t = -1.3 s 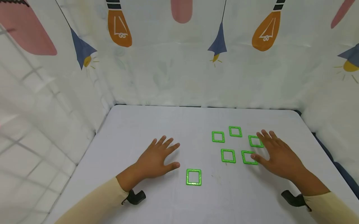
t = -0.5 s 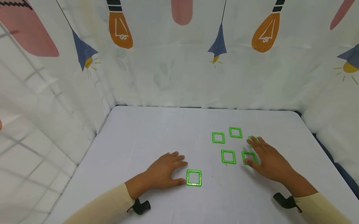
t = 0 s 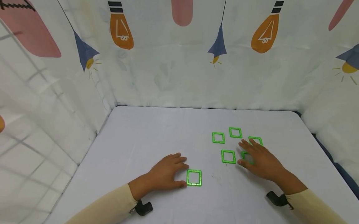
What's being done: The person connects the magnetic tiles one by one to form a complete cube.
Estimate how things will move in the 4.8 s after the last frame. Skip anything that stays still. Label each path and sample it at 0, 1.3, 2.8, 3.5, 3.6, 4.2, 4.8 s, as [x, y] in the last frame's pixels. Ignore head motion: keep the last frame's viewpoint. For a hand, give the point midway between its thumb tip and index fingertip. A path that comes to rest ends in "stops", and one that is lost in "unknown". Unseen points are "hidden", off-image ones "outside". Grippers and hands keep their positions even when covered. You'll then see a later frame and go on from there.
green square magnetic tile: [194, 178] [195, 177] [197, 174] [199, 172] stops
green square magnetic tile: [228, 157] [228, 157] [229, 157] [224, 153] [223, 153] [219, 153] [214, 153]
left hand: [182, 178] [183, 178] [186, 175] stops
right hand: [235, 155] [228, 157] [230, 156] [227, 154] [226, 154] [220, 155] [215, 156]

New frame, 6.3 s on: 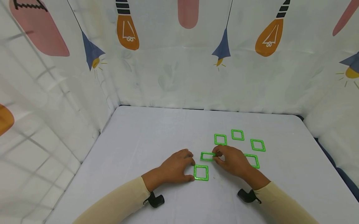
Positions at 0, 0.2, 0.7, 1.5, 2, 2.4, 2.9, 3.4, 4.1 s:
green square magnetic tile: [208, 157] [207, 157] [205, 158] [203, 161] stops
left hand: [189, 174] [189, 174] [189, 174] [189, 174] [188, 174] [188, 175] [188, 174] [190, 164] [191, 165]
right hand: [209, 159] [208, 160] [206, 160] [203, 162] stops

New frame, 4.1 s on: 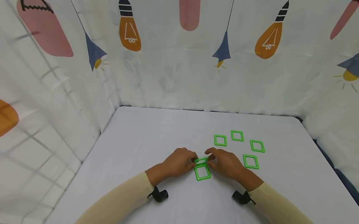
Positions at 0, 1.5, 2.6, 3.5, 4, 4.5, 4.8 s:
right hand: [202, 161] [204, 160] [231, 156] [249, 159] [250, 161] stops

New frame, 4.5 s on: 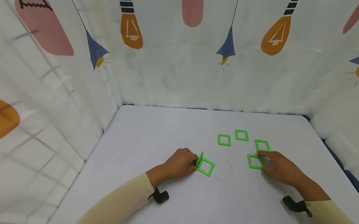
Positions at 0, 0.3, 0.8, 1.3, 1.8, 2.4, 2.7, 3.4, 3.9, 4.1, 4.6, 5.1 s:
green square magnetic tile: [256, 162] [256, 162] [258, 161] [258, 161] [255, 161] [248, 155] [243, 154] [234, 153] [229, 153] [227, 153] [221, 154] [217, 155]
right hand: [256, 164] [257, 163] [257, 163] [258, 163] [257, 162] [249, 156] [244, 155] [234, 155] [229, 155] [227, 155] [221, 156] [216, 156]

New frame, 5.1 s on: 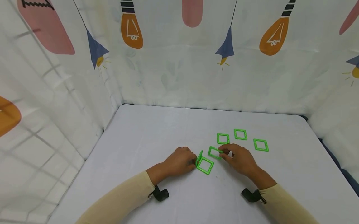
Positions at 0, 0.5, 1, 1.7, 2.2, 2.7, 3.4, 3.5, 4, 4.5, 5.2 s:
green square magnetic tile: [200, 158] [200, 158] [199, 158] [199, 158] [198, 158] [198, 158] [195, 160] [194, 161] [194, 162] [194, 164] [195, 165]
green square magnetic tile: [215, 153] [212, 153] [209, 155] [207, 155] [207, 155] [207, 156] [202, 155] [201, 155] [199, 154] [197, 155] [195, 154]
left hand: [190, 169] [191, 169] [190, 169] [190, 168] [190, 166] [195, 159] [191, 160] [191, 161] [189, 161] [187, 163] [186, 165]
right hand: [215, 155] [212, 155] [209, 157] [207, 158] [208, 156] [207, 160] [205, 160] [204, 160] [203, 160] [203, 157] [209, 151]

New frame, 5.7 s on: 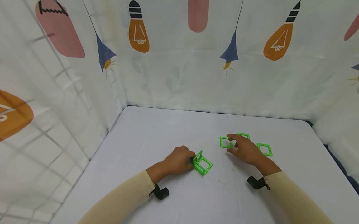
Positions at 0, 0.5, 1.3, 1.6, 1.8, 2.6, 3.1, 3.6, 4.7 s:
green square magnetic tile: [226, 142] [226, 142] [226, 142] [226, 142] [226, 142] [228, 143] [227, 144] [225, 145] [218, 150]
right hand: [223, 144] [225, 141] [225, 142] [225, 142] [224, 143] [227, 142] [227, 145] [226, 146] [218, 152]

